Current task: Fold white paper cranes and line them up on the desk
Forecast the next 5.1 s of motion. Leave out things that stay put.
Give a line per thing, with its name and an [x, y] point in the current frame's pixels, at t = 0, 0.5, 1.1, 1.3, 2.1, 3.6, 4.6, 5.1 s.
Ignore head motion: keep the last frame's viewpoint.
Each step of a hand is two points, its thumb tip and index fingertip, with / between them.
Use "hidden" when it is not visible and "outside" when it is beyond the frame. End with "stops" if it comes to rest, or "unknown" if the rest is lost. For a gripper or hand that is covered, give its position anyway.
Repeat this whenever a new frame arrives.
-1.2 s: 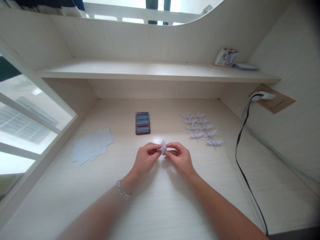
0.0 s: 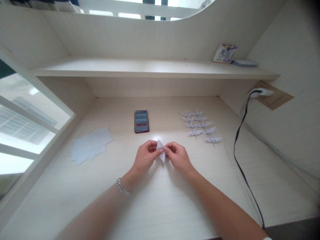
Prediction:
left hand: [163, 150]/[161, 146] [160, 147]/[158, 142] [161, 149]/[157, 144] [163, 150]/[161, 145] [159, 147]/[157, 141] [160, 147]/[156, 137] [160, 149]/[160, 147] [164, 157]/[169, 160]
right hand: [164, 148]/[164, 150] [159, 152]/[161, 152] [166, 146]/[166, 146] [165, 148]/[167, 144] [162, 152]/[165, 145] [163, 152]/[164, 150] [163, 150]/[163, 148] [166, 147]/[166, 148]

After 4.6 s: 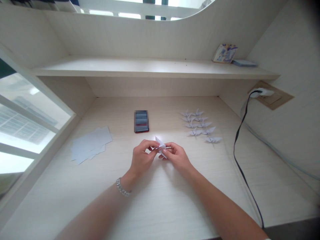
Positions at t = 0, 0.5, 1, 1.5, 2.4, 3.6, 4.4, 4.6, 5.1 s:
left hand: [160, 149]/[160, 147] [164, 157]/[169, 160] [161, 149]/[160, 145] [161, 146]/[161, 151] [160, 146]/[159, 152] [160, 147]/[161, 147] [161, 148]/[161, 148] [160, 147]/[160, 147] [160, 147]/[160, 144]
right hand: [163, 150]/[162, 148] [166, 146]/[165, 148] [167, 146]/[165, 145] [163, 149]/[163, 154] [161, 150]/[161, 155] [165, 148]/[163, 149] [163, 150]/[163, 151] [164, 149]/[164, 150] [167, 147]/[166, 148]

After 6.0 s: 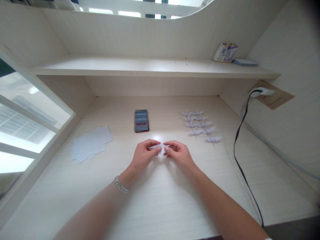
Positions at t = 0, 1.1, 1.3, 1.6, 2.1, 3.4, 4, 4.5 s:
white origami paper crane: [162, 148] [157, 147] stops
left hand: [162, 149]/[161, 144] [157, 144]/[156, 142] [157, 146]/[156, 144] stops
right hand: [165, 148]/[164, 145] [158, 144]/[157, 142] [157, 145]/[156, 143] stops

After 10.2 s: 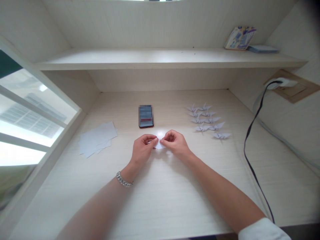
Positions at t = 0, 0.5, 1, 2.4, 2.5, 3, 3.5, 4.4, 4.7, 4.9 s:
left hand: [158, 140]/[157, 138] [158, 140]/[157, 138] [158, 141]/[157, 137] [159, 143]/[157, 138] [157, 143]/[157, 138] [161, 145]/[159, 141] [160, 145]/[157, 140] [156, 147]/[159, 141] [159, 144]/[159, 139] [159, 143]/[158, 140]

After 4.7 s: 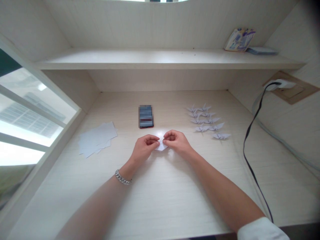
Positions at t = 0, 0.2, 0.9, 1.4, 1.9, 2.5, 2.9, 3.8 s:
white origami paper crane: [162, 146] [161, 146] [161, 146] [161, 146] [161, 145] [161, 143] [160, 137] [160, 138]
left hand: [159, 144]/[159, 140] [159, 144]/[158, 140] [159, 145]/[160, 140] [159, 145]/[158, 141] [156, 145]/[159, 140] [157, 144]/[158, 140] [155, 138]/[153, 134] [155, 138]/[154, 133]
right hand: [165, 142]/[165, 138] [166, 144]/[164, 139] [164, 144]/[163, 139] [166, 145]/[163, 140] [169, 144]/[163, 138] [167, 140]/[166, 135] [172, 131]/[170, 130] [164, 137]/[162, 142]

